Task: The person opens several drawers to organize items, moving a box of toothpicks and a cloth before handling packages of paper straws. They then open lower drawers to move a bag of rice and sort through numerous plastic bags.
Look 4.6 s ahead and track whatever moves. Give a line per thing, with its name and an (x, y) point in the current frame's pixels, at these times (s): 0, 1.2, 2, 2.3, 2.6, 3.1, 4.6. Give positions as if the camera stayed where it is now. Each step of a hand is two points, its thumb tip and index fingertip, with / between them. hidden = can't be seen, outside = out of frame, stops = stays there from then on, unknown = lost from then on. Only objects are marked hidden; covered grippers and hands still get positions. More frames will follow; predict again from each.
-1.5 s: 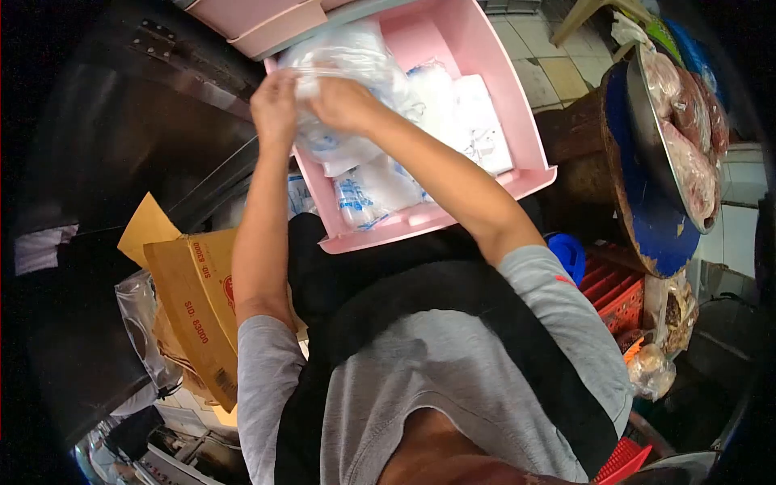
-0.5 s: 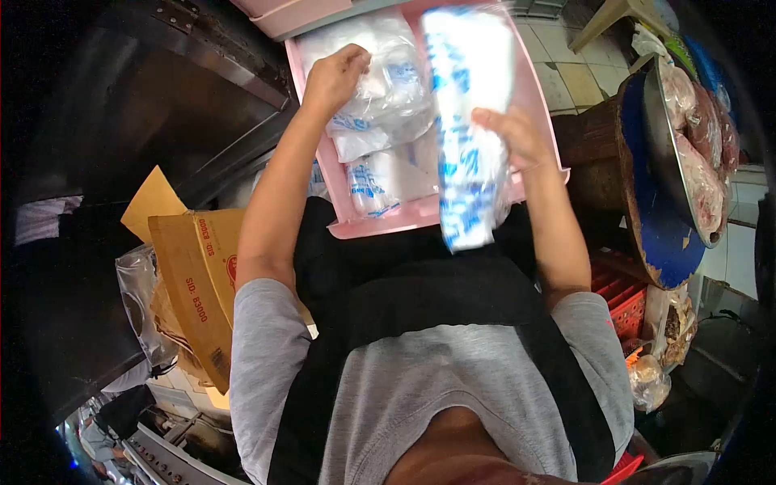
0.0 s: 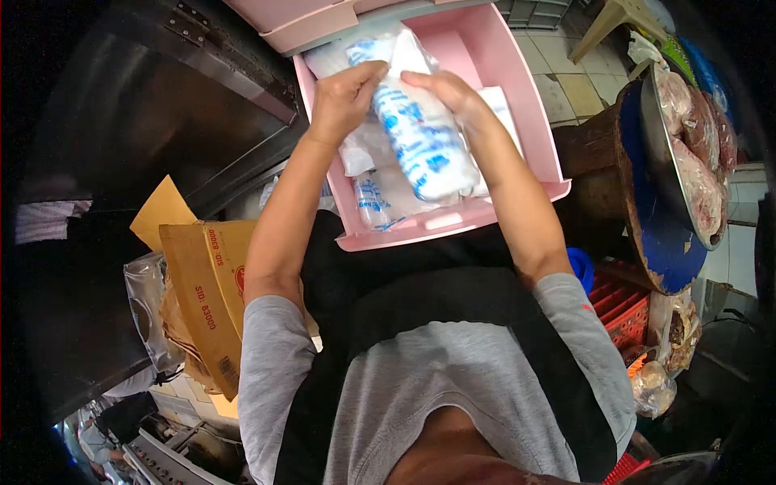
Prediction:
large clear plastic bag holding bag packs: (378, 107) (392, 109) (381, 104) (375, 94) (470, 125) (510, 125) (510, 125)
narrow blue-printed pack of plastic bags: (415, 127) (409, 92) hidden hidden hidden hidden hidden
thick pack of white bags with light blue print: (365, 99) (365, 99) (365, 99) (365, 99) (365, 99) (365, 99) (362, 76)
left hand: (382, 78)/(387, 69) (382, 65)/(385, 60) (331, 99)/(334, 91) (341, 92)/(337, 85) (366, 143)/(344, 130) (385, 154)/(358, 143) (386, 92)/(386, 91)
right hand: (403, 76)/(398, 94) (420, 60)/(417, 59) (441, 70)/(452, 54) (396, 76)/(409, 63) (509, 141)/(498, 135) (427, 128)/(417, 100) (382, 121)/(380, 111)

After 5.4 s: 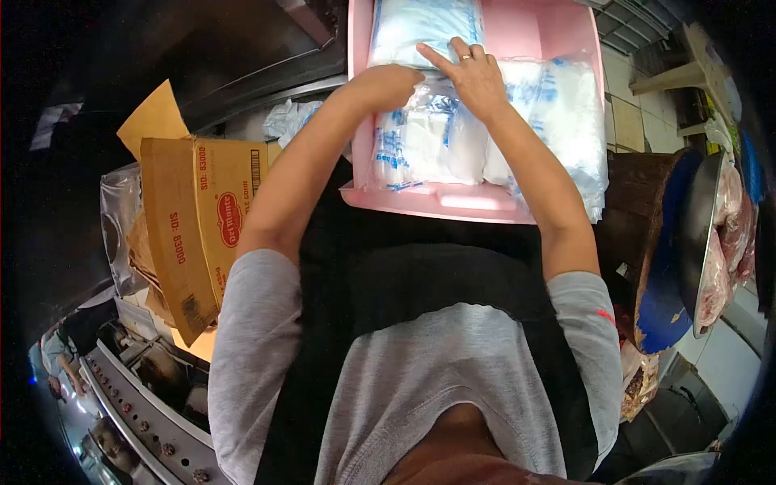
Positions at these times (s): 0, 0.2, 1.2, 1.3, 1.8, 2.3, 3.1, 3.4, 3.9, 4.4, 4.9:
large clear plastic bag holding bag packs: (560, 131) (560, 131) (560, 131) (560, 131) (560, 131) (560, 131) (560, 131) (560, 131) (570, 140) (573, 120) (575, 142)
opened blue-printed pack of clear bags: (424, 143) (424, 143) (417, 127) (482, 116) (648, 209) (571, 176) (521, 163) (645, 238) (611, 286) (580, 252) (542, 257)
thick pack of white bags with light blue print: (424, 34) (438, 44) stops
left hand: (410, 92)/(420, 81) (416, 112)/(409, 83) (366, 179)/(374, 135) (445, 171)/(444, 120) (532, 128)/(528, 128) (500, 105)/(499, 94) (505, 217)/(518, 202) (499, 140)/(498, 126) (571, 184)/(571, 176) (621, 180)/(622, 179) (598, 217)/(608, 215)
right hand: (463, 67)/(421, 45) (451, 72)/(422, 49) (482, 181)/(440, 155) (493, 189)/(478, 143) (631, 252)/(631, 225) (589, 218)/(584, 190) (525, 163)/(521, 154) (629, 232)/(633, 217) (604, 295)/(612, 284) (570, 278)/(581, 263) (565, 237)/(565, 217)

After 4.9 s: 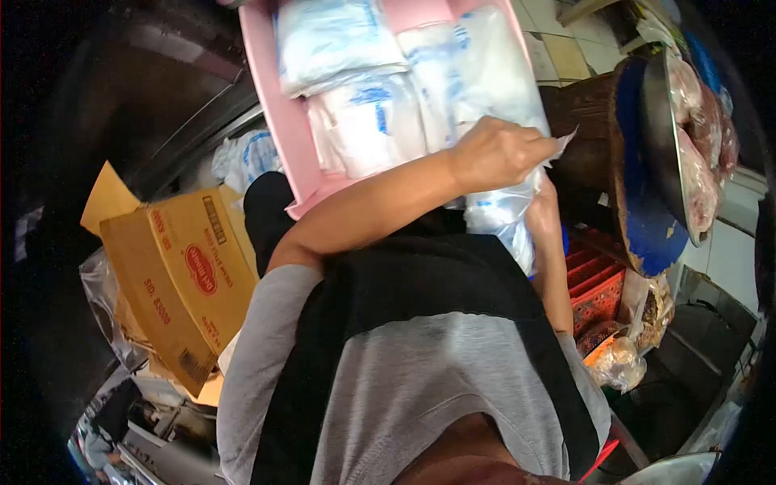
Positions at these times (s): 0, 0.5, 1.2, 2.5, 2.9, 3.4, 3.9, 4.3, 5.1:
large clear plastic bag holding bag packs: (497, 85) (482, 73) (473, 86) (499, 76) stops
opened blue-printed pack of clear bags: (503, 212) (494, 168) hidden hidden hidden hidden hidden hidden hidden
pack of white bags with a blue stripe: (367, 124) (367, 124) (373, 125) (226, 143) (303, 83) (359, 83) (455, 96) (517, 140) (490, 148)
left hand: (543, 152)/(554, 147) (529, 164)/(556, 154) (332, 109)/(305, 111) (185, 206)/(193, 168) (273, 96)/(275, 86) (266, 122)/(268, 111) (361, 155)/(369, 146) (427, 164)/(431, 162) (435, 149)/(429, 114)
right hand: (521, 185)/(516, 164) (520, 96)/(516, 80) (494, 146)/(503, 115) (554, 203)/(535, 170) (448, 143)/(437, 107) (455, 75)/(391, 65) (500, 151)/(493, 114) (549, 194)/(547, 159) (518, 181)/(527, 151)

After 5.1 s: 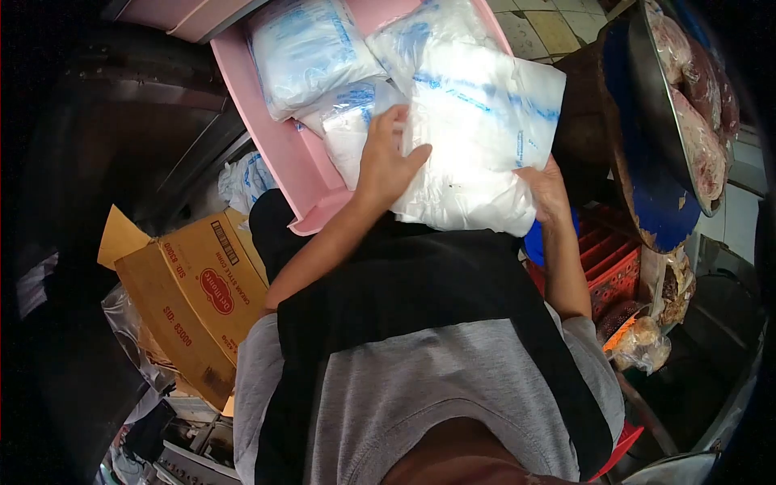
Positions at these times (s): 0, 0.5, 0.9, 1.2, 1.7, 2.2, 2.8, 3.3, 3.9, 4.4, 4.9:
large clear plastic bag holding bag packs: (434, 36) (434, 36) (434, 36) (434, 36) (434, 36) (434, 36) (434, 36) (434, 36) (456, 52) (456, 58) (445, 32)
pack of white bags with a blue stripe: (475, 139) (536, 179) (556, 212) (539, 194) (513, 185) (526, 177) (514, 177) (539, 169) (506, 187) (493, 191) (473, 160)
left hand: (420, 149)/(408, 115) (498, 194)/(505, 169) (482, 158)/(485, 131) (471, 107)/(479, 113) (473, 124)/(468, 99) (529, 227)/(531, 163) (475, 168)/(467, 153) (528, 178)/(523, 157) (500, 109)/(506, 101) (489, 115)/(500, 108) (486, 78)/(490, 72)
right hand: (512, 168)/(518, 136) (556, 203)/(554, 171) (566, 232)/(564, 205) (569, 233)/(568, 204) (549, 215)/(545, 199) (559, 206)/(550, 190) (534, 185)/(534, 178) (531, 191)/(533, 172) (513, 182)/(506, 170) (497, 152)/(501, 133) (488, 100)/(494, 90)

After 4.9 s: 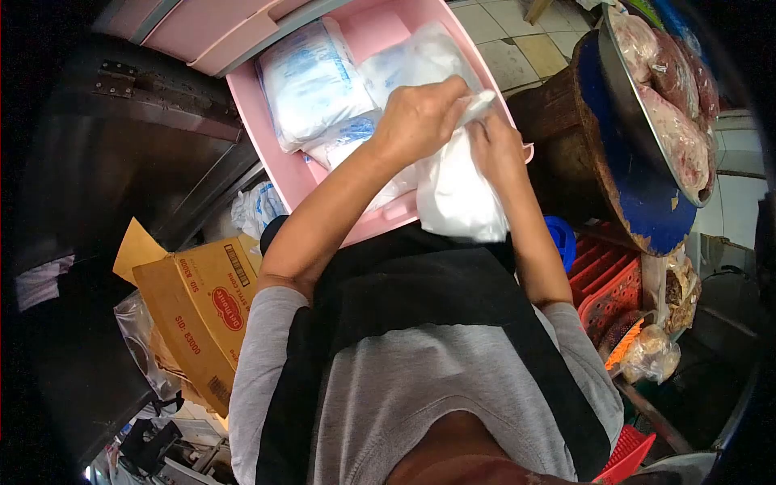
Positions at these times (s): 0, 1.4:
large clear plastic bag holding bag packs: (427, 67) (406, 69)
pack of white bags with a blue stripe: (461, 182) (419, 85)
right hand: (470, 125)/(476, 115) (392, 67)/(393, 43)

